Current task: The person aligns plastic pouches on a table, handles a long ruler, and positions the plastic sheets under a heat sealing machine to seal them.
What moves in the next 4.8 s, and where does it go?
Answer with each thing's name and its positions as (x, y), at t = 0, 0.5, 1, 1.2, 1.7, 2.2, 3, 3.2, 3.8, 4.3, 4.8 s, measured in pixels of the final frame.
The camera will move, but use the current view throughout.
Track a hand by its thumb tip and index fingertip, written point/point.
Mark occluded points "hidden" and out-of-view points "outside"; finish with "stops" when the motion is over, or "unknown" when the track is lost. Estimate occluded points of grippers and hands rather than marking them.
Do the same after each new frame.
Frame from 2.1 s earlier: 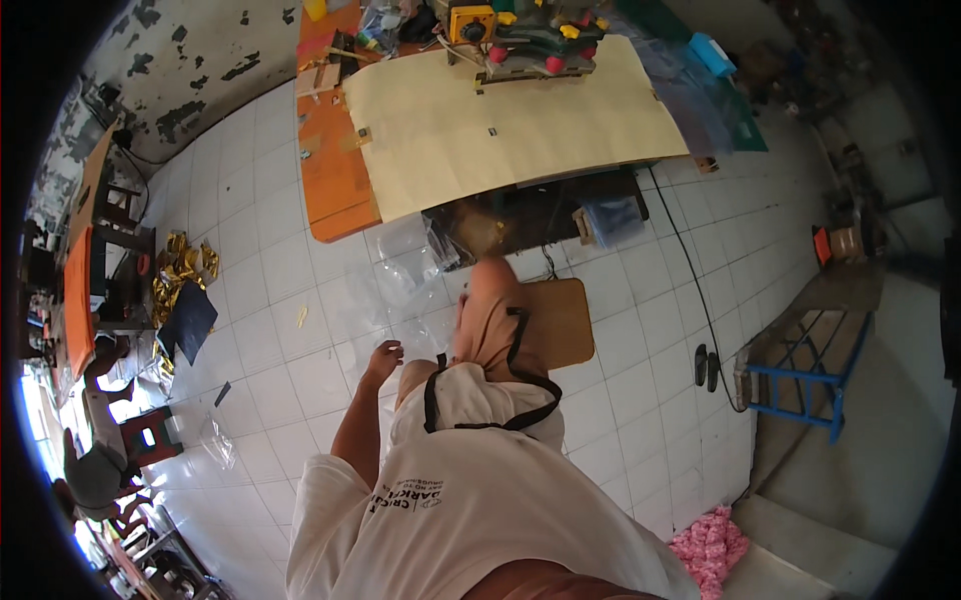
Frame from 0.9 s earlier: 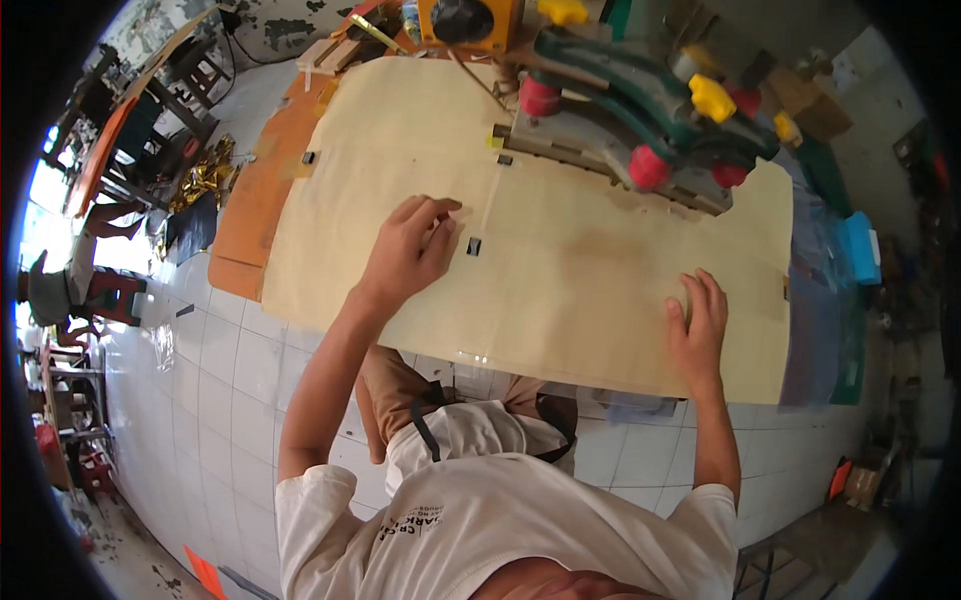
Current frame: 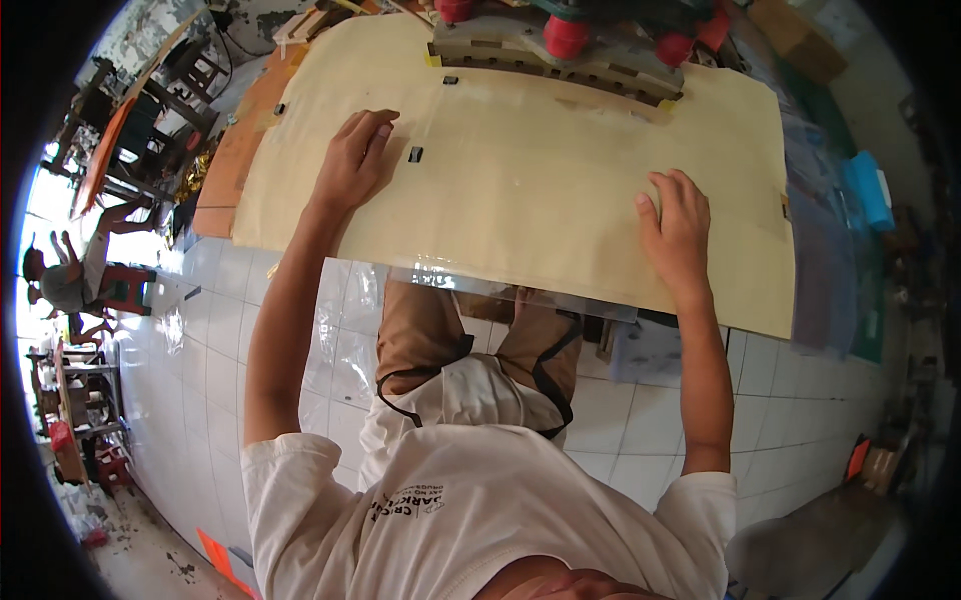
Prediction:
clear plastic sheet: (518, 195) (502, 186) (502, 186) (502, 186) (502, 186) (502, 186) (468, 178) (454, 185) (456, 183) (476, 178) (499, 176)
left hand: (384, 127)/(392, 117) (298, 287)/(300, 280) (416, 353)/(415, 358) (421, 349)/(422, 354) (395, 363)/(399, 360) (334, 252)/(352, 236) (425, 147)/(446, 117) (425, 150)/(444, 118) (424, 153)/(445, 123) stops
right hand: (645, 198)/(656, 176) (630, 370)/(639, 370) (623, 409)/(624, 415) (638, 408)/(637, 412) (576, 368)/(570, 366) (659, 329)/(655, 311) (635, 198)/(649, 164) (636, 197)/(652, 165) (633, 193)/(651, 161) (638, 203)/(654, 163) (644, 201)/(654, 162)

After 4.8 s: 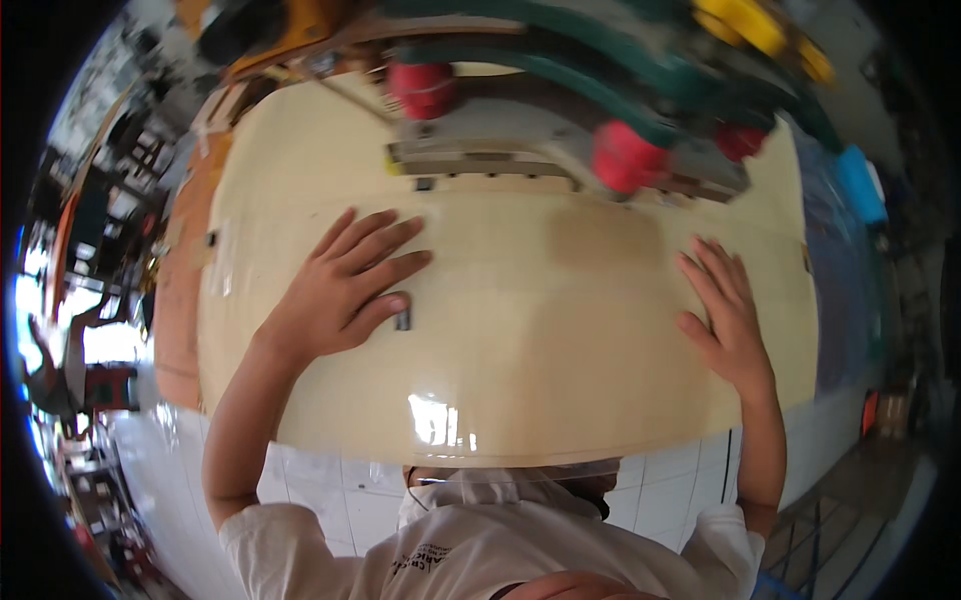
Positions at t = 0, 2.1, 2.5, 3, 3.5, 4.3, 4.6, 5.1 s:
clear plastic sheet: (510, 322) (505, 331) (505, 327) (540, 332) (525, 336) (497, 332) (504, 337) (521, 341)
left hand: (406, 304)/(420, 259) (417, 323)/(416, 261) (435, 341)/(420, 264) (428, 339)/(406, 262) (425, 334)/(412, 259) (431, 329)/(420, 254) (363, 329)/(351, 273) (208, 338)/(210, 305)
right hand: (679, 314)/(686, 258) (674, 321)/(686, 258) (674, 328)/(688, 263) (669, 330)/(681, 267) (668, 323)/(678, 263) (681, 316)/(691, 258) (764, 325)/(767, 284) (815, 338)/(807, 321)

